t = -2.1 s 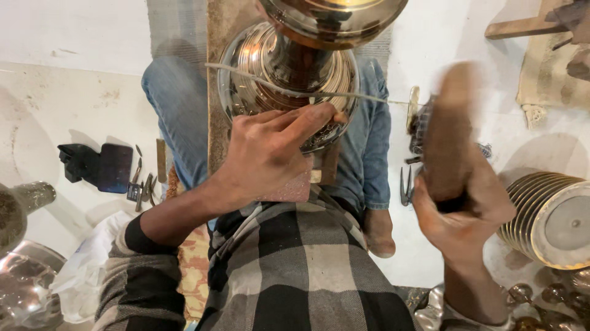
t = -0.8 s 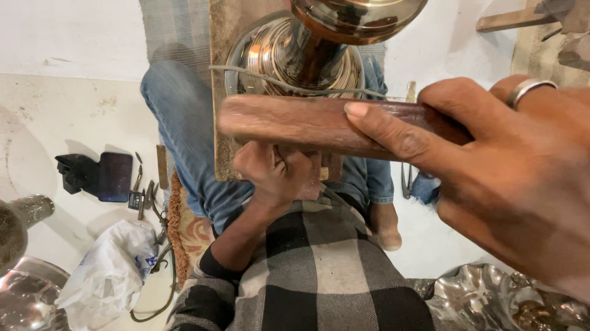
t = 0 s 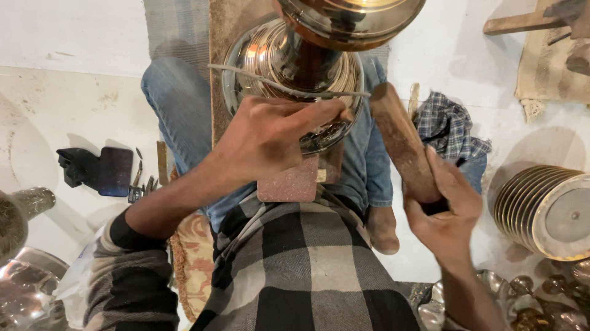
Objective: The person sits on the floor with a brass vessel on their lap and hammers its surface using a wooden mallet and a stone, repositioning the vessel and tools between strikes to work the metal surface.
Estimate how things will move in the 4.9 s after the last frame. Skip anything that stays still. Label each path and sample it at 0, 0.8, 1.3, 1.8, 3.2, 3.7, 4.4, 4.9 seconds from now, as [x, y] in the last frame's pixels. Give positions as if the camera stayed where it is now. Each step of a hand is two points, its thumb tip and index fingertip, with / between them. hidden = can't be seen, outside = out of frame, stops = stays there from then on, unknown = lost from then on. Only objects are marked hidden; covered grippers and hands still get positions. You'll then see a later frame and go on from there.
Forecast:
wooden mallet stick: [407, 147] [408, 175] [458, 153] [374, 138] [392, 152] [396, 141] [339, 117] [368, 85]
small metal chisel: [341, 114] [355, 142] [339, 124] hidden [349, 121] [317, 112] [308, 114] [303, 116]
left hand: [300, 122]/[340, 101] [314, 122]/[364, 132] [299, 120]/[341, 109] [295, 149]/[298, 123] [297, 124]/[347, 102] [293, 131]/[320, 98] [282, 132]/[283, 118] [285, 131]/[298, 109]
right hand: [410, 192]/[429, 149] [384, 196]/[405, 179] [420, 194]/[433, 167] [434, 174]/[419, 122] [388, 190]/[409, 154] [430, 184]/[449, 140] [419, 144]/[373, 101] [425, 136]/[398, 90]

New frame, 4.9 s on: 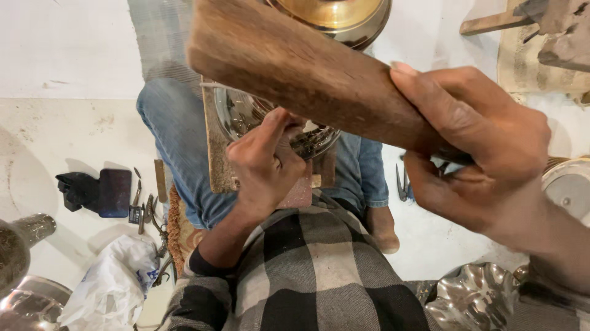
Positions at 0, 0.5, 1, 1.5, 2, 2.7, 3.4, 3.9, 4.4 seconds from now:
wooden mallet stick: [350, 92] [445, 125] [376, 166] [338, 122] [411, 147] [386, 162] [344, 115] [343, 113] [351, 133]
small metal chisel: [293, 125] [324, 119] [274, 126] [293, 120] [313, 114] [331, 128] hidden hidden hidden
shiny brass vase: [300, 115] [300, 115] [300, 115] [300, 115] [300, 115] [300, 115] [307, 55] [309, 58] [308, 67]
left hand: [278, 141]/[289, 119] [302, 145]/[321, 105] [266, 129]/[268, 108] [270, 137]/[270, 116] [285, 131]/[307, 104] [300, 132]/[330, 116] [276, 141]/[282, 128] [279, 153]/[278, 126] [283, 149]/[281, 127]
right hand: [408, 135]/[377, 95] [427, 178]/[440, 131] [381, 193]/[399, 155] [412, 156]/[351, 97] [427, 183]/[437, 136] [397, 192]/[416, 160] [417, 157]/[366, 101] [409, 148]/[346, 103] [390, 158]/[316, 110]

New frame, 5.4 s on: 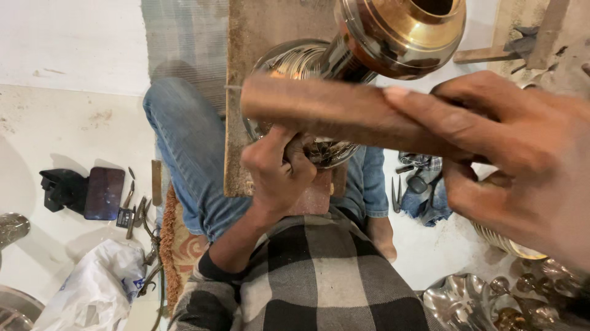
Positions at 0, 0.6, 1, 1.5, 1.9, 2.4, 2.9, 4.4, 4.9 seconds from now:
wooden mallet stick: [378, 118] [398, 172] [416, 158] [389, 100] [345, 131] [350, 142] [352, 121] [392, 177] [413, 190]
small metal chisel: hidden [352, 135] [350, 124] [307, 125] hidden hidden hidden [351, 133] [354, 147]
shiny brass vase: [339, 66] [334, 78] [335, 76] [334, 119] [338, 72] [338, 75] [337, 69] [338, 72] [343, 72]
left hand: [296, 136]/[305, 130] [313, 131]/[357, 122] [310, 130]/[347, 118] [294, 140]/[305, 117] [289, 149]/[294, 139] [296, 158]/[295, 141] [286, 143]/[269, 128] [314, 127]/[356, 123] [321, 128]/[364, 137]
right hand: [454, 158]/[399, 97] [389, 209]/[410, 176] [428, 198]/[438, 164] [456, 166]/[415, 97] [439, 173]/[367, 118] [395, 182]/[323, 138] [409, 170]/[343, 99] [373, 213]/[394, 179] [390, 205]/[409, 191]

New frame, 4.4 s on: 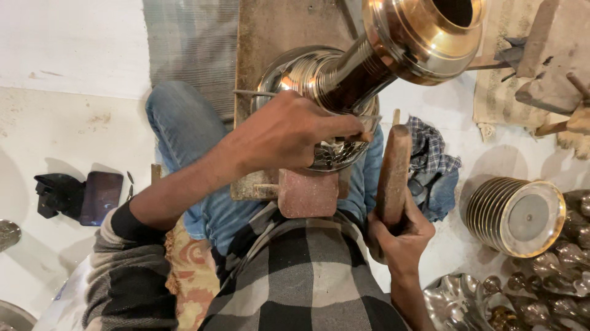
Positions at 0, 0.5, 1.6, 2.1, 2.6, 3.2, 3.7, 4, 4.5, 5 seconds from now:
wooden mallet stick: [394, 179] [415, 192] [401, 132] [358, 118] [359, 122] [326, 147] [461, 102] [425, 183] [381, 190] [419, 211]
small metal chisel: [358, 137] [360, 151] hidden hidden hidden hidden [285, 119] [357, 125] [358, 165] [356, 167]
left hand: [321, 131]/[363, 127] [327, 132]/[370, 141] [303, 129]/[319, 113] [298, 144]/[304, 126] [294, 152]/[297, 142] [299, 156]/[300, 150] [292, 128]/[285, 111] [322, 130]/[363, 117] [340, 145]/[361, 161] [328, 140]/[364, 164]
right hand: [375, 215]/[395, 181] [393, 207]/[411, 193] [460, 180]/[425, 106] [449, 165]/[379, 100] [428, 169]/[342, 110] [400, 181]/[336, 134] [432, 144]/[443, 93] [379, 189]/[384, 185] [357, 201]/[367, 203] [375, 193]/[382, 198]

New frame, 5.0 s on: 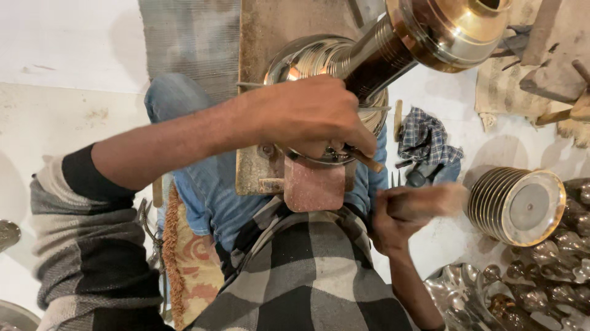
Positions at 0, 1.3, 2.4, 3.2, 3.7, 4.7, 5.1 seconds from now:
wooden mallet stick: [424, 202] [399, 118] [412, 170] [378, 202] [432, 250] [398, 128] [391, 123]
small metal chisel: [363, 159] hidden [367, 150] [356, 179] [356, 175] hidden hidden
left hand: [335, 132]/[371, 156] [298, 123]/[310, 106] [336, 147]/[375, 142] [331, 156]/[348, 164] [331, 153]/[352, 163] [300, 125]/[315, 116] [306, 124]/[320, 107]
right hand: [380, 185]/[387, 190] [460, 164]/[468, 142] [389, 186]/[396, 178] [376, 185]/[386, 189] [390, 188]/[397, 197] [460, 171]/[462, 145] [441, 173]/[451, 149]

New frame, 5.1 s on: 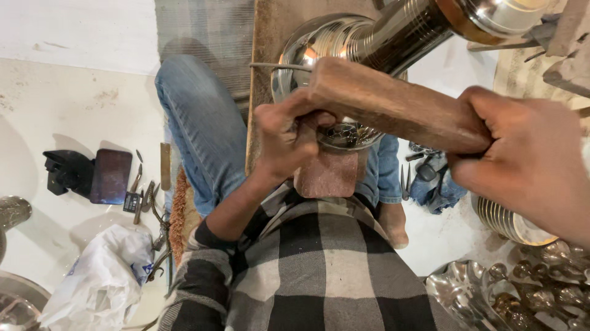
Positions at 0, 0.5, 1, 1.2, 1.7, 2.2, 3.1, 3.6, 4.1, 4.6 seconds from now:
wooden mallet stick: [406, 110] [415, 142] [455, 188] [425, 181] [467, 204] [411, 137] [421, 126] [412, 152] [406, 182] [417, 159]
small metal chisel: hidden [353, 124] [371, 143] [367, 149] [361, 156] [350, 144] [331, 122] [345, 141] [359, 160] [218, 76]
left hand: [318, 108]/[334, 91] [335, 120]/[373, 116] [350, 151]/[375, 136] [348, 138]/[376, 144] [348, 139]/[370, 145] [323, 122]/[339, 111] [320, 119]/[341, 113] [331, 141]/[347, 122] [342, 150]/[360, 145] [231, 71]/[225, 49]
right hand: [455, 163]/[467, 138] [433, 160]/[441, 148] [418, 185]/[429, 174] [408, 189]/[421, 184] [419, 194]/[438, 180] [457, 167]/[469, 137] [452, 168]/[459, 146] [448, 178]/[456, 160] [406, 177]/[428, 176] [384, 167]/[397, 138]

